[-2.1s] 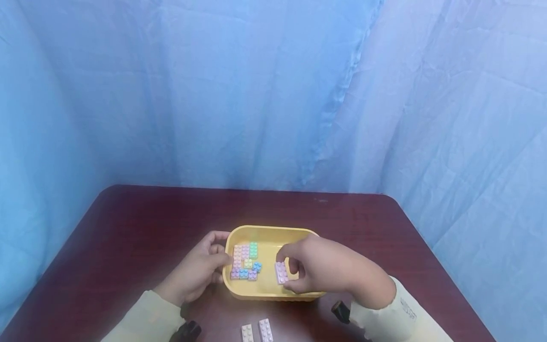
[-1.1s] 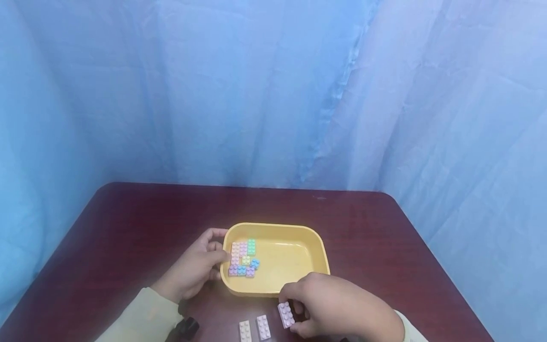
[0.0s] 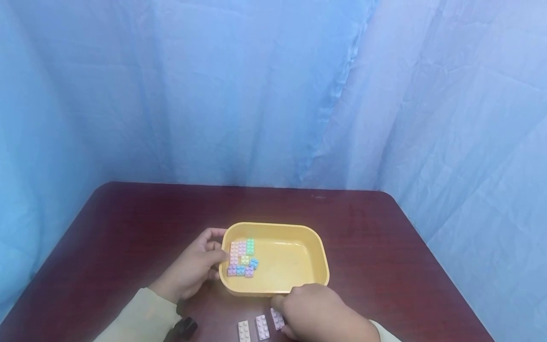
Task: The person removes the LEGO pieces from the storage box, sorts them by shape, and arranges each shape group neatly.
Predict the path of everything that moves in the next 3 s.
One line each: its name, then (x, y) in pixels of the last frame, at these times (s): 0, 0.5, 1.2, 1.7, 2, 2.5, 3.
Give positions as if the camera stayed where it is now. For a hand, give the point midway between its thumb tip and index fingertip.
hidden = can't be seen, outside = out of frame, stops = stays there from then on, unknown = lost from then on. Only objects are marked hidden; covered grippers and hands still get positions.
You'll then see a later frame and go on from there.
right hand: (290, 319) (287, 322) (286, 325) (284, 329) (287, 327) (290, 297) (285, 263)

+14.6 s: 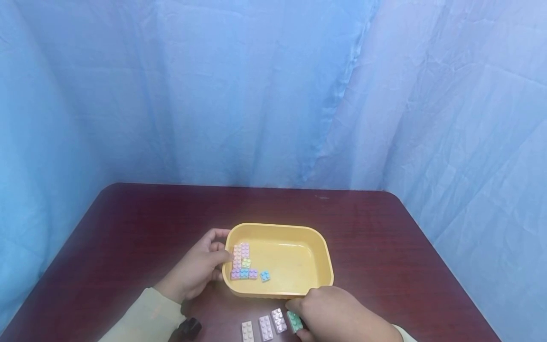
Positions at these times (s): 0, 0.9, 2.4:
right hand: (307, 325) (308, 309) (269, 241)

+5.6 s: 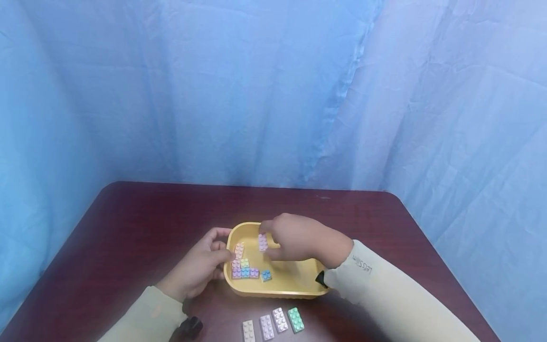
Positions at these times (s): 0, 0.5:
lavender 2x4 LEGO brick: (263, 242) (277, 252)
right hand: (268, 244) (282, 254)

